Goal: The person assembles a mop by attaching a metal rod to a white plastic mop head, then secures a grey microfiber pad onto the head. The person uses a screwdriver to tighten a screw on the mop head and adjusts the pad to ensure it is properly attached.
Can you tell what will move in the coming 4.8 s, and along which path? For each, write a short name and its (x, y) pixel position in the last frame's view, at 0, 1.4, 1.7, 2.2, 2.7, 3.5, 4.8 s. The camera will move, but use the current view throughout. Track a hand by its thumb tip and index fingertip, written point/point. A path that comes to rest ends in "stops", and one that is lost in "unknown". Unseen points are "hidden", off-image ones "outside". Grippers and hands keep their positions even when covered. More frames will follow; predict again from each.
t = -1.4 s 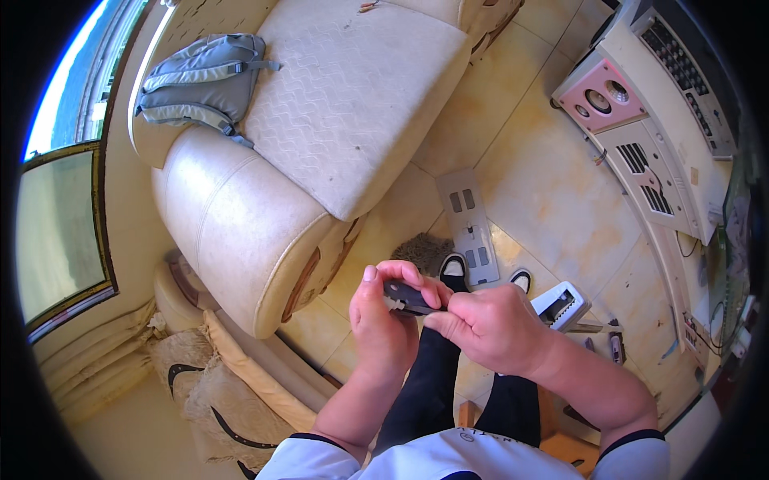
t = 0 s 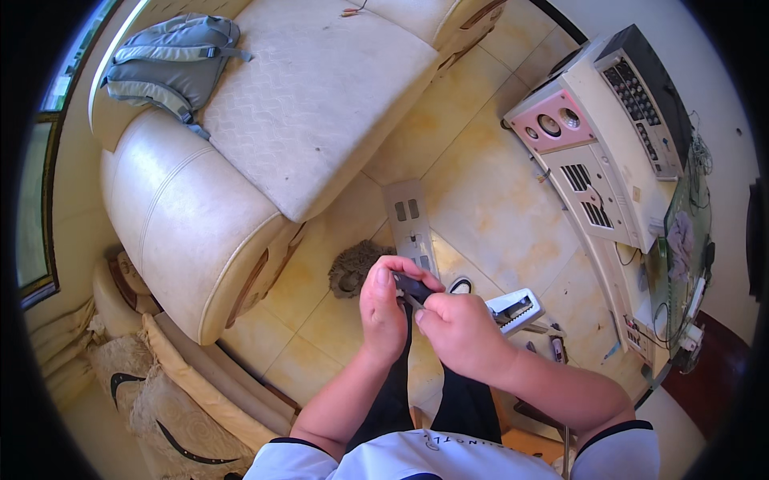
metal mop rod with white wringer: (512, 312) (456, 347) (447, 353) (465, 366) (463, 358) (478, 315) (471, 294)
green and yellow screwdriver: (416, 304) (498, 360) (501, 359) (493, 377) (506, 380) (560, 308) hidden
left hand: (382, 267)/(412, 274) (457, 310)/(454, 285) (419, 296)/(453, 290) (453, 303)/(482, 321) (441, 293)/(475, 315) (377, 261)/(417, 260) (364, 225)/(386, 218)
right hand: (422, 315)/(432, 330) (449, 317)/(456, 335) (457, 320)/(465, 338) (458, 340)/(461, 349) (466, 339)/(467, 355) (552, 301)/(553, 295) (504, 334)/(499, 326)

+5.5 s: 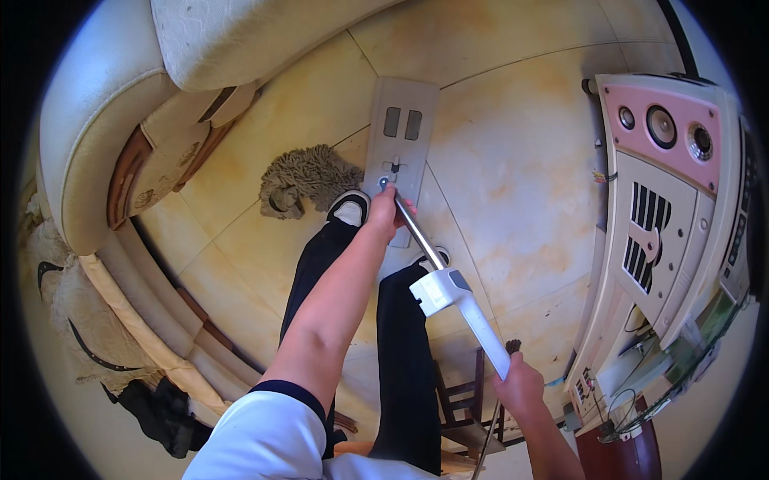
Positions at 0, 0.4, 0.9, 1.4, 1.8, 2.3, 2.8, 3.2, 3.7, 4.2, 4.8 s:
metal mop rod with white wringer: (442, 292) (455, 264) (467, 252) (460, 259) (447, 268) (437, 281) (441, 260) (433, 265) (423, 271) (450, 292) (460, 288)
white flat plastic mop head: (396, 164) (396, 164) (396, 164) (396, 164) (396, 164) (396, 164) (396, 164) (396, 164) (396, 164) (403, 169) (396, 181)
left hand: (389, 183)/(400, 192) (406, 179)/(416, 190) (415, 173)/(428, 183) (413, 176)/(426, 184) (411, 179)/(424, 187) (409, 184)/(422, 190) (411, 180)/(422, 188) (416, 177)/(414, 181) (409, 177)/(395, 169) (401, 141)/(376, 135) (392, 152)/(379, 147)
right hand: (495, 376)/(512, 367) (518, 358)/(536, 346) (535, 345)/(553, 330) (522, 357)/(542, 343) (491, 376)/(519, 361) (475, 386)/(497, 372) (501, 381)/(527, 359) (481, 391)/(510, 361) (467, 390)/(490, 374) (497, 368)/(506, 355) (503, 329)/(509, 317)

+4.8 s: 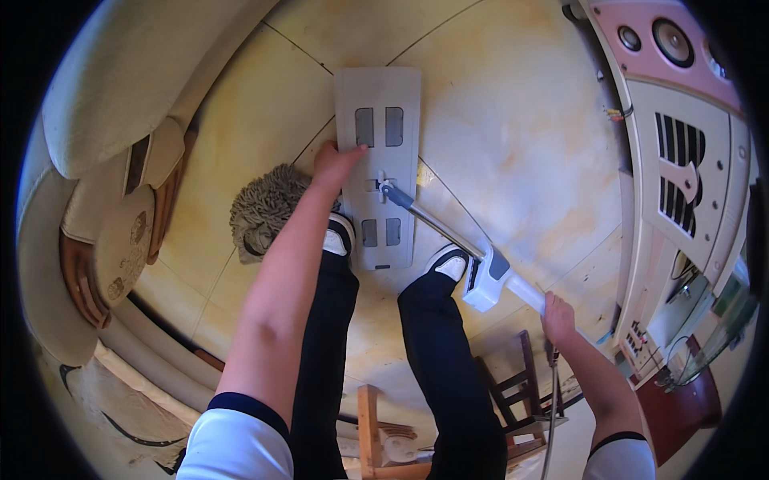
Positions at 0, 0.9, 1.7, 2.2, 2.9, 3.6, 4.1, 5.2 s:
metal mop rod with white wringer: (488, 278) (476, 266) (567, 264) (559, 276) (544, 298) (541, 277) (536, 284) (546, 288)
white flat plastic mop head: (380, 182) (398, 172) (484, 143) (512, 141) (495, 158) (509, 160) (553, 140) (501, 136)
left hand: (365, 148)/(349, 147) (366, 112)/(362, 125) (468, 43)/(442, 71) (522, 57)/(486, 76) (527, 88)/(488, 97) (557, 115)/(510, 115) (561, 132)/(519, 124) (528, 50)/(498, 66)
right hand: (546, 312)/(549, 297) (527, 294)/(526, 273) (461, 163)/(467, 170) (513, 146)/(513, 166) (490, 174)/(499, 160) (485, 158)/(483, 165) (487, 149)/(479, 162) (500, 153)/(504, 138)

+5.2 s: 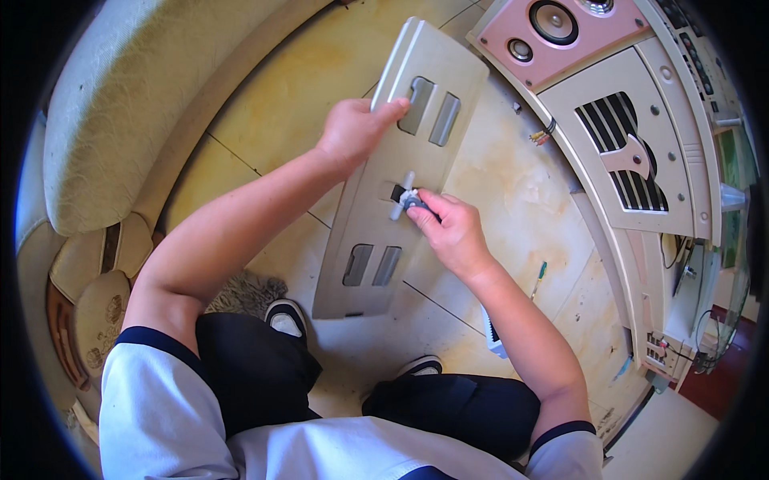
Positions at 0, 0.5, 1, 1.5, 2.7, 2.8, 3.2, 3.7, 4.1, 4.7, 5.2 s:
metal mop rod with white wringer: (494, 334) (495, 328) (495, 335) (502, 332) (486, 305) (484, 303) (485, 302) (473, 310) stops
white flat plastic mop head: (400, 192) (408, 198) (429, 167) (390, 194) (375, 214) (377, 211) (384, 209) (383, 208) (391, 208) (405, 187) (406, 192)
left hand: (408, 102)/(393, 129) (446, 158)/(406, 166) (445, 161)/(406, 169) (401, 123)/(385, 149) (350, 129)/(367, 147) (348, 126)/(366, 144) (351, 128)/(372, 145) (349, 127)/(373, 144) (362, 122)/(390, 142) (389, 133)/(412, 156) (385, 141)/(408, 158)
right hand: (414, 212)/(417, 197) (398, 222)/(401, 234) (398, 207)/(399, 231) (390, 202)/(412, 205) (432, 232)/(440, 233) (430, 238)/(438, 237) (426, 239)/(433, 232) (442, 208)/(440, 209) (421, 198)/(407, 194) (431, 187)/(422, 178) (438, 177)/(420, 176)

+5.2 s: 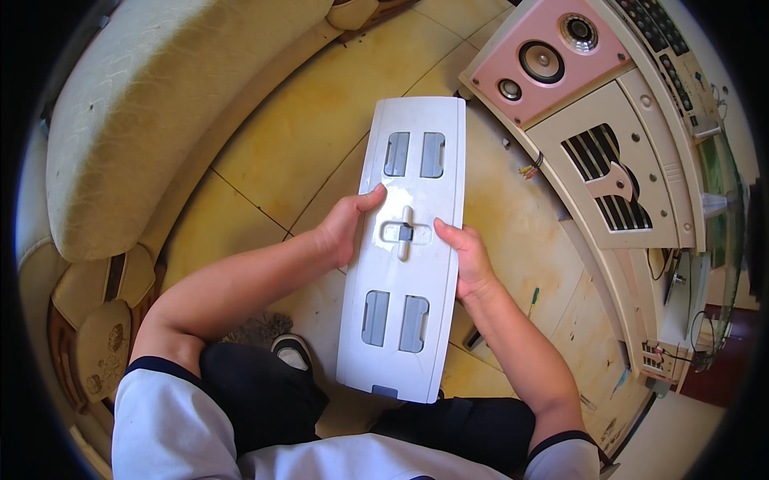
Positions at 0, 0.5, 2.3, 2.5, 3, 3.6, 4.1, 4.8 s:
white flat plastic mop head: (405, 233) (392, 260) (356, 275) (355, 274) (346, 275) (339, 269) (320, 223) (294, 282)
left hand: (385, 185)/(405, 200) (413, 224)/(393, 220) (353, 184)/(374, 211) (359, 205)/(378, 216) (360, 151)/(351, 105) (377, 129)/(392, 109) (282, 130)/(289, 114) (180, 183)/(177, 136)
right hand: (436, 219)/(417, 217) (515, 162)/(531, 163) (392, 130)/(409, 149) (379, 110)/(397, 134) (364, 101)/(378, 126) (387, 91)/(405, 93) (349, 136)/(318, 163) (409, 291)/(421, 267)

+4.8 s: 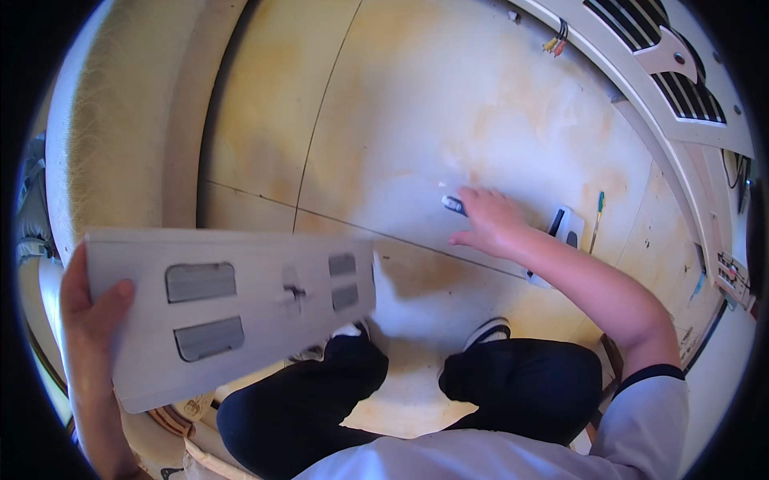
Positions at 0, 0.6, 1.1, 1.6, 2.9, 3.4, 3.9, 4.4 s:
metal mop rod with white wringer: (560, 240) (512, 321) (506, 333) (514, 337) (515, 338) (525, 343) (535, 340) (528, 339)
white flat plastic mop head: (282, 294) (241, 309) (253, 323) (303, 341) (320, 345) (329, 341) (336, 340) (325, 341)
left hand: (131, 286)/(118, 235) (166, 364)/(168, 346) (184, 388)/(183, 373) (241, 412)/(238, 400) (259, 437)/(251, 423) (297, 457)/(277, 433) (299, 461)/(293, 442) (271, 450)/(257, 431)
right hand: (447, 230)/(457, 197) (326, 322)/(354, 318) (327, 331)/(352, 328) (346, 342)/(370, 341) (358, 349)/(381, 346) (373, 350)/(393, 346) (379, 352)/(396, 343) (370, 365)/(385, 349)

